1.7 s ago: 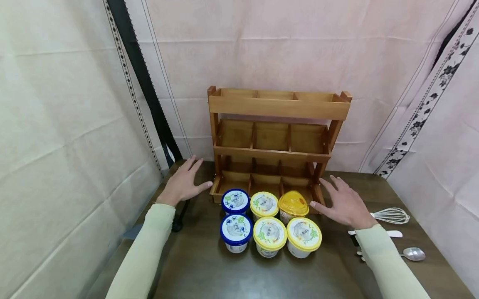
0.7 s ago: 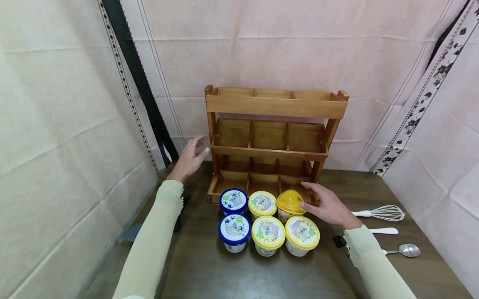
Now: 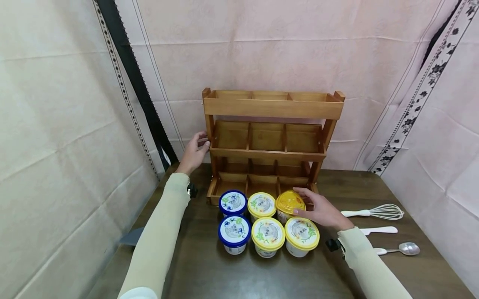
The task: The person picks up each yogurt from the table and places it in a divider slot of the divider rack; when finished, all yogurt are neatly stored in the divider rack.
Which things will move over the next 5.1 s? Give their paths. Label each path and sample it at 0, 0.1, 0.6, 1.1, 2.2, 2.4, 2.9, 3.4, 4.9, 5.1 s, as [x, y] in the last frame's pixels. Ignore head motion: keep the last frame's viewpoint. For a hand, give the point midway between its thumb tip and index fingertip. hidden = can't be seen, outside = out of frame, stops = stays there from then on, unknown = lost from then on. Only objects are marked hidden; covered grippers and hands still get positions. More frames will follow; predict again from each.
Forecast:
yogurt cup with domed orange-yellow lid: [290, 205] [290, 205] [290, 205] [292, 197] [296, 183] [293, 184] stops
right hand: [291, 201] [291, 201] [291, 200] [295, 191] [300, 175] [297, 177] [296, 180] [303, 181] [302, 227] [302, 233]

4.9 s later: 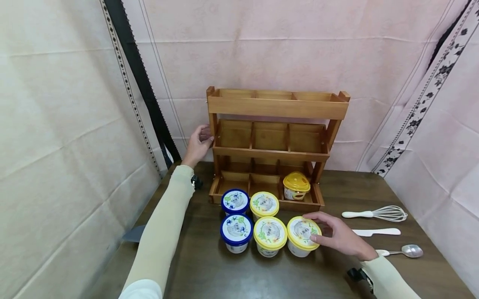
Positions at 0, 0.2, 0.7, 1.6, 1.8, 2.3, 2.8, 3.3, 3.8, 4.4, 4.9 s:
yogurt cup with yellow-rimmed lid: [303, 236] [303, 236] [304, 233] [297, 198] [292, 190] [279, 178] [271, 175] [264, 175] [263, 178] stops
right hand: [304, 227] [305, 233] [306, 231] [299, 195] [294, 189] [281, 175] [272, 173] [264, 173] stops

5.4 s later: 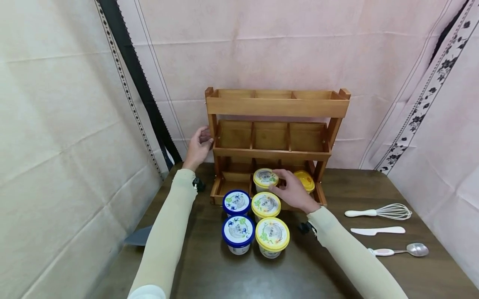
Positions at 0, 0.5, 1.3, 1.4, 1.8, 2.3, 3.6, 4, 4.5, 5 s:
yogurt cup with yellow-rimmed lid: [272, 237] [272, 237] [272, 237] [272, 237] [272, 237] [271, 237] [266, 208] [261, 190] [250, 178] [243, 171]
right hand: [269, 179] [273, 194] [284, 221] [283, 225] [278, 234] [276, 236] [271, 205] [265, 188] [253, 176] [247, 168]

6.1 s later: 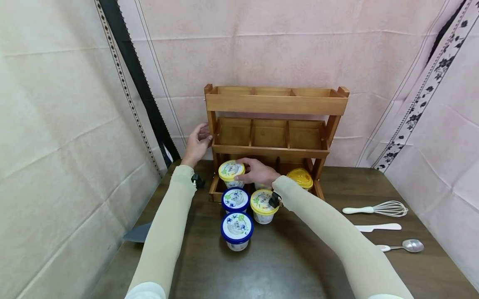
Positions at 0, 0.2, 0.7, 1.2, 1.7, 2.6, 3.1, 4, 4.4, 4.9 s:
right hand: [234, 170] [231, 171] [229, 173] [230, 175] [232, 170] [237, 170] [241, 172] [266, 183] [271, 191] [270, 203]

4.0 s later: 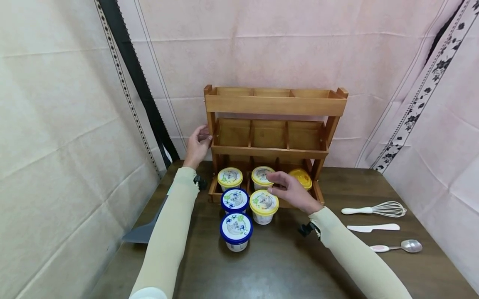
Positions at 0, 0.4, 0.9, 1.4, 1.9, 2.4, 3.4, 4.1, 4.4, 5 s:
yogurt cup with yellow-rimmed lid: [263, 206] [263, 206] [264, 206] [263, 206] [263, 204] [268, 199] [286, 169] [301, 139] [303, 133] [307, 133]
right hand: [266, 183] [270, 192] [270, 203] [268, 207] [267, 206] [274, 199] [293, 169] [307, 139] [308, 132] [311, 134]

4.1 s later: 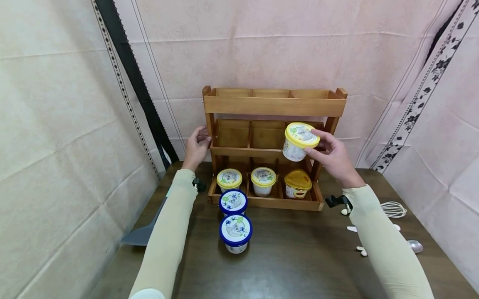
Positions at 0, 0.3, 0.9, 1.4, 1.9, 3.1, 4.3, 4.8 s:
right hand: [307, 139] [307, 132] [310, 135] [308, 140] [317, 143] [271, 187] [239, 226] [239, 232]

